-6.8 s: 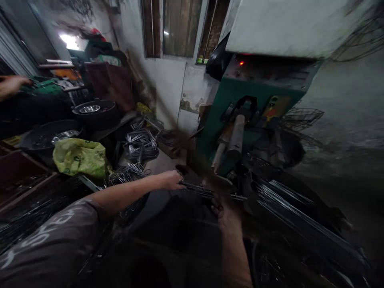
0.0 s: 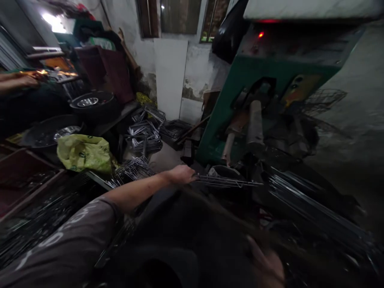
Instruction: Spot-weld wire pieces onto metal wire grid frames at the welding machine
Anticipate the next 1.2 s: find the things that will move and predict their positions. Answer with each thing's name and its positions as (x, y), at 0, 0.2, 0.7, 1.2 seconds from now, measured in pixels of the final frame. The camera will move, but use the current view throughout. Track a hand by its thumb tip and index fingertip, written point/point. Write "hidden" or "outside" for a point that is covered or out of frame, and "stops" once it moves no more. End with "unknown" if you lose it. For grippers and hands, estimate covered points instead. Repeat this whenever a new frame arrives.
metal wire grid frame: (225, 182) (233, 179) (236, 176) (238, 170)
left hand: (197, 178)/(190, 178) (206, 177)/(198, 178) (210, 177)/(202, 177) (214, 172)/(207, 174)

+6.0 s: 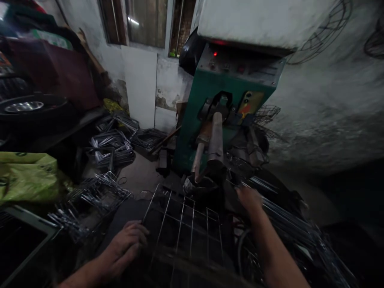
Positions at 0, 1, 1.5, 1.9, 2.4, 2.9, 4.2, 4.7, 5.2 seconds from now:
metal wire grid frame: (186, 236) (193, 265) (175, 260) (176, 259) (176, 263) (171, 254) (175, 276) (174, 282) (176, 274)
left hand: (137, 249)/(142, 255) outside (144, 222)/(140, 216) (141, 227)/(137, 222) (142, 234)/(141, 213) (138, 228)/(138, 210) (156, 210)/(161, 210) (151, 211)/(159, 212) (154, 212)/(161, 213)
right hand: (237, 190)/(239, 193) (244, 279)/(238, 274) unknown

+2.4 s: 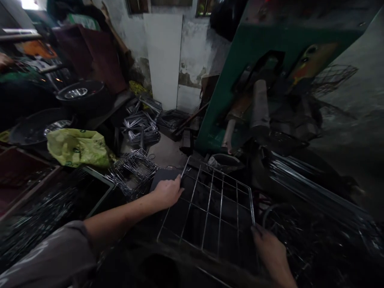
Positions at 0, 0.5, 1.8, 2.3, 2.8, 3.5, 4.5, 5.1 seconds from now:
metal wire grid frame: (209, 214) (204, 208) (212, 218) (212, 220) (214, 216) (212, 212) (212, 209) (215, 207)
left hand: (182, 189)/(179, 176) (179, 185)/(176, 173) (194, 172)/(197, 174) (192, 172)/(196, 175) (195, 173)/(198, 176) (192, 172)/(197, 176) (191, 173)/(196, 176) (189, 174)/(193, 177)
right hand: (254, 228)/(250, 228) (252, 204)/(248, 205) unknown

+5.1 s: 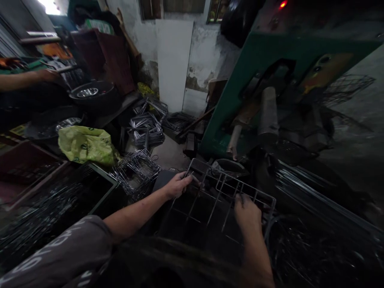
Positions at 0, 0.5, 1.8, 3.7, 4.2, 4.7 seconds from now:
metal wire grid frame: (217, 212) (216, 208) (216, 192) (216, 200) (216, 206) (227, 213)
small bent wire loop: (227, 186) (224, 180) (224, 168) (230, 175) (241, 174) (242, 173)
left hand: (192, 178)/(196, 181) (185, 171)/(189, 176) (187, 161)/(191, 165) (205, 173)/(208, 178) (201, 169)/(203, 175) (203, 168)/(205, 178)
right hand: (237, 195)/(235, 197) (236, 187)/(234, 186) (235, 171)/(233, 174) (252, 180)/(248, 183) outside unknown

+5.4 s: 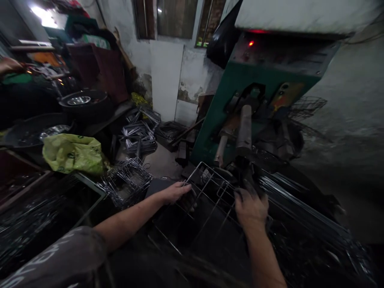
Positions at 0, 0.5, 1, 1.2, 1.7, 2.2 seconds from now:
metal wire grid frame: (210, 218) (213, 213) (213, 207) stops
small bent wire loop: (227, 192) (223, 190) (223, 178) stops
left hand: (192, 185)/(194, 195) (190, 182)/(194, 191) (190, 177)/(194, 185) stops
right hand: (239, 193)/(239, 191) (232, 187)/(231, 185) (230, 176)/(229, 175) stops

